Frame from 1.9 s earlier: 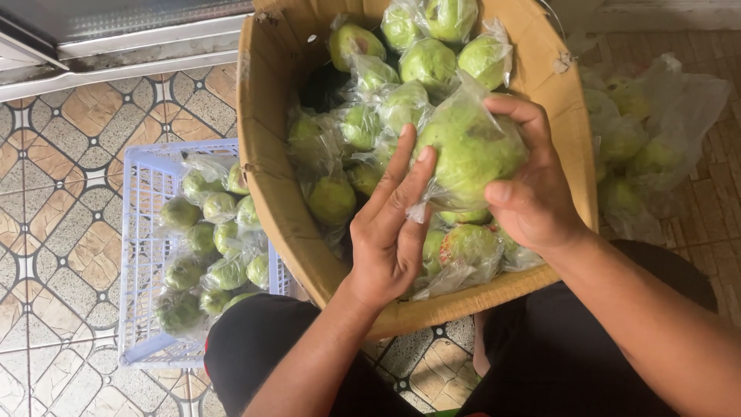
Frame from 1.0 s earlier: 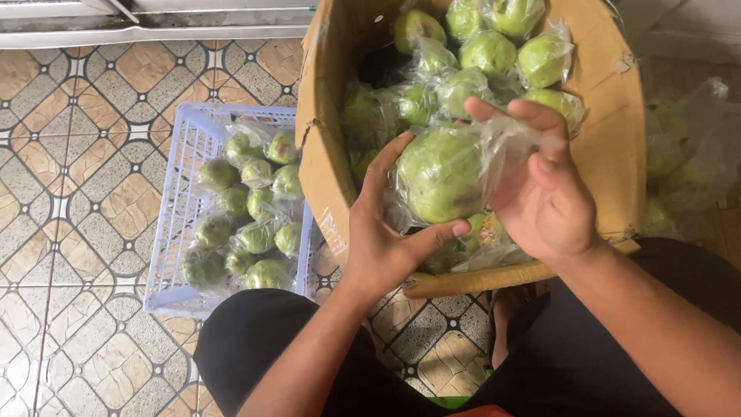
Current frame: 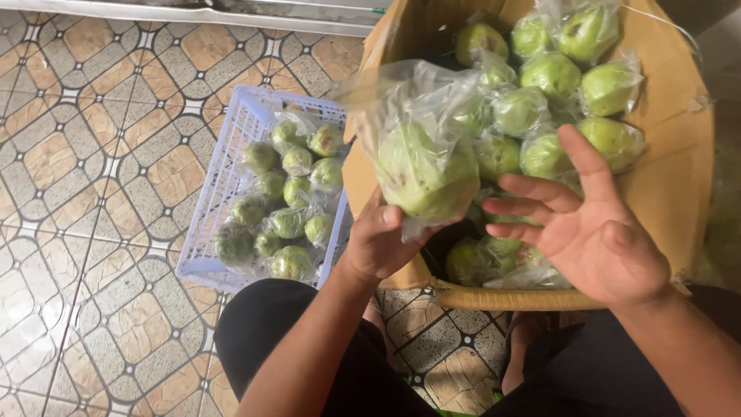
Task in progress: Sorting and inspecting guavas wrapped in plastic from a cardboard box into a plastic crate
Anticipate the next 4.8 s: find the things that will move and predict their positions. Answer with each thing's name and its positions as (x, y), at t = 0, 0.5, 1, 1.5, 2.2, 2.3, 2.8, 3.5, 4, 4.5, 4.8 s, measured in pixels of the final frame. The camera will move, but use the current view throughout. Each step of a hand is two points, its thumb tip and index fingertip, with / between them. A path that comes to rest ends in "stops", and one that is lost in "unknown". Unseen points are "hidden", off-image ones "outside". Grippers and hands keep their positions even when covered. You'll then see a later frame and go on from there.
large plastic-wrapped green guava: (426, 170) (130, 149) (260, 246) (236, 235) (266, 232) stops
small plastic-wrapped green guava: (472, 116) (472, 116) (472, 116) (472, 116) (472, 116) (472, 116) (498, 130) (571, 150) (573, 161) (571, 155) (558, 163)
left hand: (400, 214)/(438, 158) (92, 155)/(161, 115) (275, 246)/(257, 246) (243, 226)/(218, 231) (504, 140)/(519, 97) (505, 137)/(514, 111) (515, 83)/(508, 89) (589, 169)/(551, 125) (537, 135)/(561, 118) (518, 129)/(559, 111) (519, 138)/(556, 158)
right hand: (603, 228)/(559, 132) (578, 223)/(559, 224) unknown

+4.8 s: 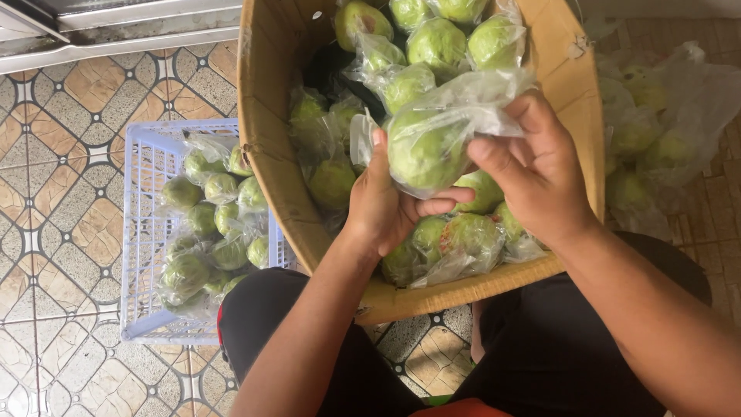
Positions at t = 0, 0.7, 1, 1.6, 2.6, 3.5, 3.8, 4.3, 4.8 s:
small plastic-wrapped green guava: (426, 147) (421, 137) (439, 148) (445, 157) (450, 133) (444, 142) (436, 139) (452, 141) (680, 60)
left hand: (377, 131)/(438, 134) (371, 149)/(396, 94) (457, 184)/(426, 102) (400, 143)/(429, 114) (433, 175)/(436, 126) (444, 196)/(414, 104) (441, 181)/(416, 114) (428, 180)/(421, 113) (415, 180)/(394, 102)
right hand: (479, 145)/(487, 128) (477, 168)/(476, 116) (479, 152)/(487, 142) (505, 139)/(469, 122) (490, 152)/(435, 124) (495, 148)/(469, 93) (493, 137)/(440, 113) (483, 152)/(452, 110) (713, 64)/(740, 41)

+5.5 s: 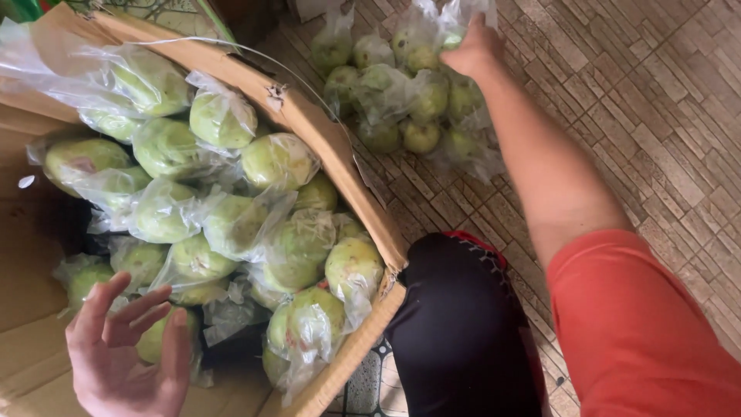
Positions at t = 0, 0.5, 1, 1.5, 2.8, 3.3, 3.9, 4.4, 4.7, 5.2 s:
small plastic-wrapped green guava: (459, 41) (459, 56) (411, 102) (411, 102) (411, 102) (411, 102) (411, 102) (411, 102) (411, 102) hidden
plastic-wrapped guava with brown blemish: (166, 211) (166, 211) (166, 211) (164, 220) (90, 384) (72, 381) (96, 381) (114, 384) (117, 370) (78, 357)
left hand: (183, 317)/(101, 287) (176, 318)/(109, 292) (74, 334)/(34, 325) outside outside/(4, 364) (166, 361)/outside (98, 383)/(60, 354) (54, 371)/(63, 343) (51, 368)/(50, 326) (140, 401)/(16, 394)
right hand: (441, 53)/(481, 10) (454, 12)/(487, 11) (205, 95)/(236, 73) (193, 235)/(137, 205) (141, 320)/(81, 302) outside/(70, 278) (137, 331)/(209, 342) (107, 349)/(89, 294) (112, 319)/(96, 321) (111, 266)/(92, 304)

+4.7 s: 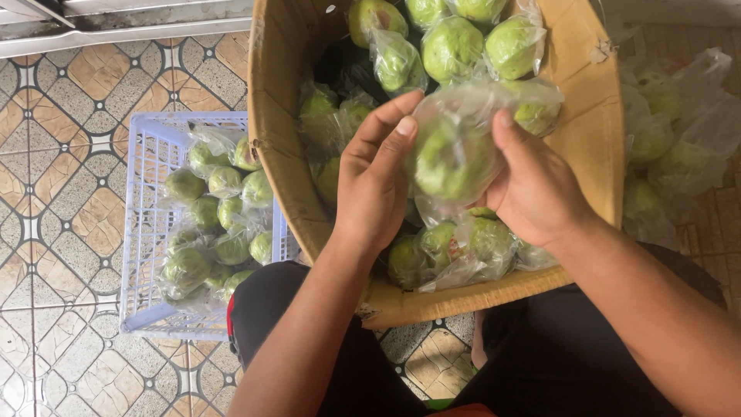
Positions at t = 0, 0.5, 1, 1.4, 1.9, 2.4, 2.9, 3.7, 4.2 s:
plastic-wrapped guava with brown blemish: (453, 156) (488, 121) (473, 107) (416, 125) (421, 142) (424, 121) (429, 118) (430, 148) (431, 151)
left hand: (409, 126)/(419, 99) (472, 185)/(464, 115) (425, 146)/(425, 141) (355, 111)/(347, 112) (331, 107)/(344, 109) (318, 107)/(380, 80) (383, 115)/(400, 71) (365, 112)/(419, 83) (364, 111)/(420, 90)
right hand: (497, 116)/(439, 117) (539, 77)/(470, 101) (529, 88)/(445, 112) (464, 151)/(448, 151) (497, 116)/(439, 124) (471, 167)/(488, 138) (482, 161)/(486, 165) (478, 158)/(491, 173) (481, 155)/(495, 170)

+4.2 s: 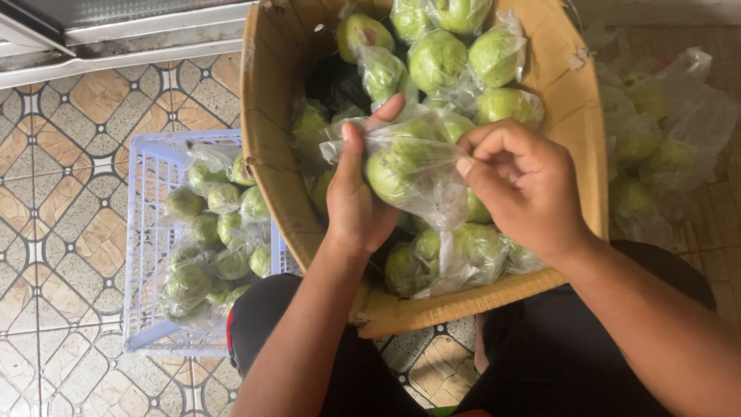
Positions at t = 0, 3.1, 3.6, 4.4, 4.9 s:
small plastic-wrapped green guava: hidden (726, 178) (691, 159) hidden hidden
plastic-wrapped guava with brown blemish: (409, 162) hidden hidden (337, 253) (368, 219)
right hand: (462, 163)/(475, 177) (702, 186)/outside (681, 172)/(727, 139) (502, 240)/(458, 150) (376, 314)/(378, 190)

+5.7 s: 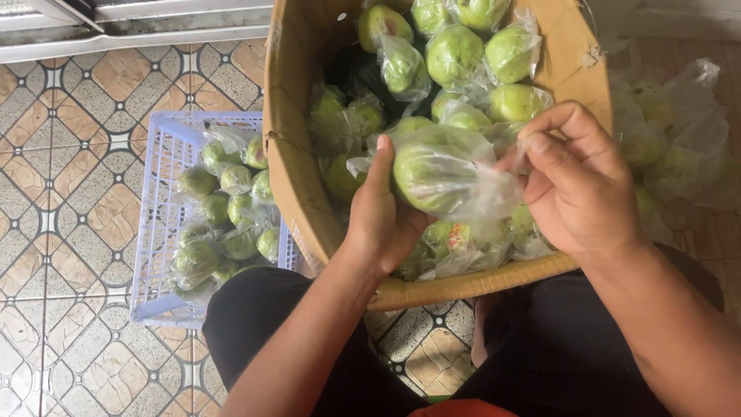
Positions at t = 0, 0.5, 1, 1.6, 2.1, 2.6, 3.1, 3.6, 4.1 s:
plastic-wrapped guava with brown blemish: (441, 170) (430, 178) (429, 184) (435, 174) (465, 155) (464, 158) (465, 157) (470, 161) (472, 163)
left hand: (382, 140)/(432, 143) (382, 138)/(419, 133) (379, 138)/(418, 136) (378, 138)/(419, 129) (481, 211)/(420, 89) (466, 199)/(415, 90) (461, 204)/(437, 99) (472, 210)/(434, 107) (481, 221)/(453, 114)
right hand: (531, 145)/(529, 142) (474, 201)/(485, 176) (475, 189)/(482, 192) (451, 211)/(458, 130) (477, 203)/(510, 122) (485, 202)/(503, 121) (494, 186)/(486, 117) (478, 195)/(478, 123) (504, 160)/(479, 130)

